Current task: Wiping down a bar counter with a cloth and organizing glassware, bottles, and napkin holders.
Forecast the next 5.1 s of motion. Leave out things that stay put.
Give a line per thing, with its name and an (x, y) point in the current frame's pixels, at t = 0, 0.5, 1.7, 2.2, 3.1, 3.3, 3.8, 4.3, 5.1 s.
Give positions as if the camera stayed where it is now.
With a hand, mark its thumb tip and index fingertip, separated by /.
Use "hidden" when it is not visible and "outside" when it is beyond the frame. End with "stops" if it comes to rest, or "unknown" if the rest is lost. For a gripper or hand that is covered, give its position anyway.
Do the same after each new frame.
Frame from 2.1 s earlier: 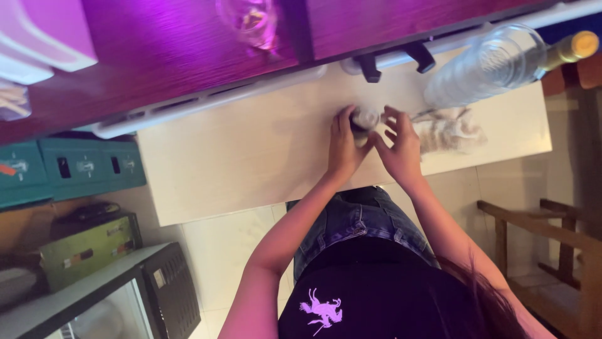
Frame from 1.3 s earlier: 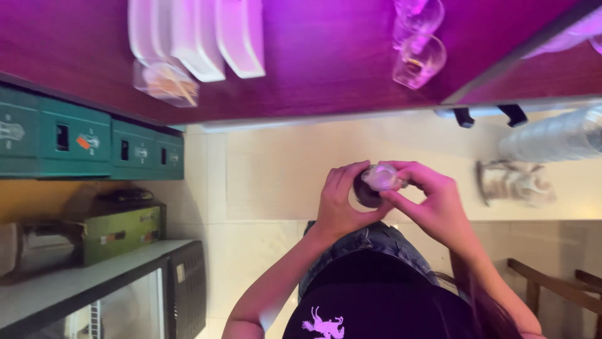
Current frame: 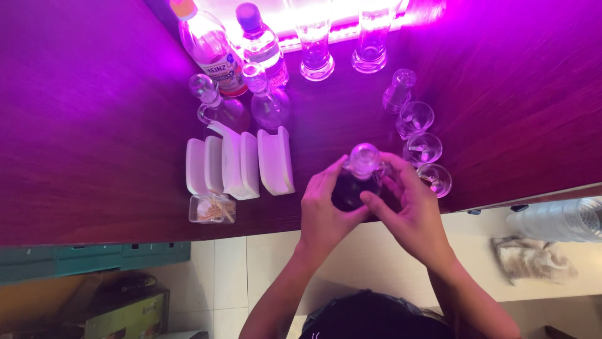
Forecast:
small glass cruet with dark liquid: (357, 180) (355, 152) (361, 85) (380, 49) stops
tall stack of clear textured glasses: (560, 221) (560, 221) (560, 221) (560, 221) (560, 221) (560, 221) (505, 202) (506, 210) (486, 285)
left hand: (376, 206)/(345, 154) (376, 173)/(334, 128) (359, 144)/(339, 106) (374, 182)/(356, 139) (533, 270)/(529, 229) (517, 249)/(501, 198) (498, 233)/(470, 186) (500, 234)/(479, 191) (476, 296)/(455, 246)
right hand: (363, 196)/(375, 154) (354, 189)/(398, 128) (353, 135)/(377, 105) (377, 187)/(393, 143) (564, 284)/(579, 254) (558, 273)/(576, 251) (484, 231)/(515, 218) (477, 228)/(498, 217) (455, 305)/(473, 275)

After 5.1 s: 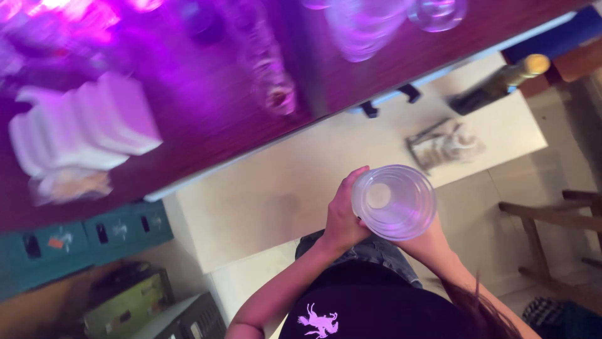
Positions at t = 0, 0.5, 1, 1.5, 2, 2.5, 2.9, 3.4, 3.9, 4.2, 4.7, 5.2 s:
tall stack of clear textured glasses: (392, 202) (327, 237) (175, 153) (162, 43) (169, 13) outside outside outside outside outside outside hidden
left hand: (387, 213)/(361, 169) (320, 268)/(262, 204) (225, 237)/(96, 148) (205, 126)/(106, 43) (211, 77)/(124, 32) (183, 43)/(95, 7) (183, 49)/(71, 12) (209, 97)/(89, 37) (260, 160)/(160, 96) (300, 200)/(241, 161) (402, 200)/(390, 152) (514, 170)/(519, 115)
right hand: (369, 227)/(387, 193) (303, 284)/(314, 229) (185, 255)/(194, 163) (185, 142)/(201, 106) (174, 99)/(204, 59) (151, 71)/(170, 24) (118, 40)/outside (164, 71)/outside (222, 144)/(240, 64) (281, 187)/(304, 119) (426, 198)/(473, 145) (555, 181)/(590, 137)

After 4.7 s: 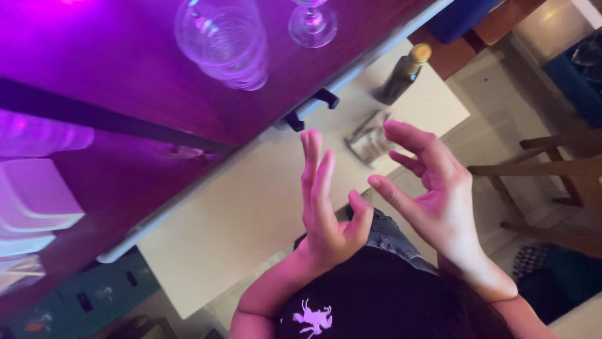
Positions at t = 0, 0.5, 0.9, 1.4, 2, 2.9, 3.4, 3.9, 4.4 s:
dark square bottle with gold cap: (401, 77) (401, 77) (401, 77) (359, 143) (339, 194) (345, 315) (337, 304) (315, 287) (291, 255)
left hand: (353, 189)/(323, 153) (437, 134)/(421, 90) (440, 120)/(395, 98) (386, 141)/(347, 132) (365, 198)/(328, 188) (383, 317)/(332, 303) (371, 295)/(316, 287) (364, 305)/(275, 286) (318, 302)/(259, 279)
right hand: (370, 180)/(391, 126) (465, 135)/(478, 92) (481, 127)/(477, 88) (433, 173)/(419, 141) (382, 226)/(362, 197) (386, 302)/(315, 265) (390, 305)/(315, 253) (345, 292)/(300, 263) (314, 287)/(279, 251)

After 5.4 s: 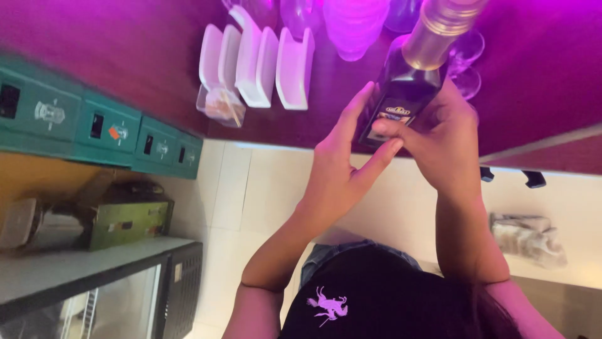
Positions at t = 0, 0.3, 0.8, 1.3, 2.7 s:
dark square bottle with gold cap: (412, 77) (412, 29) (436, 29) (418, 36) (435, 31)
left hand: (398, 143)/(366, 82) (396, 92)/(369, 39) (400, 78)/(382, 30) (395, 77)/(376, 37) (451, 247)/(462, 203)
right hand: (378, 122)/(402, 75) (383, 73)/(413, 36) (399, 62)/(445, 17) (394, 74)/(461, 8) (454, 237)/(501, 194)

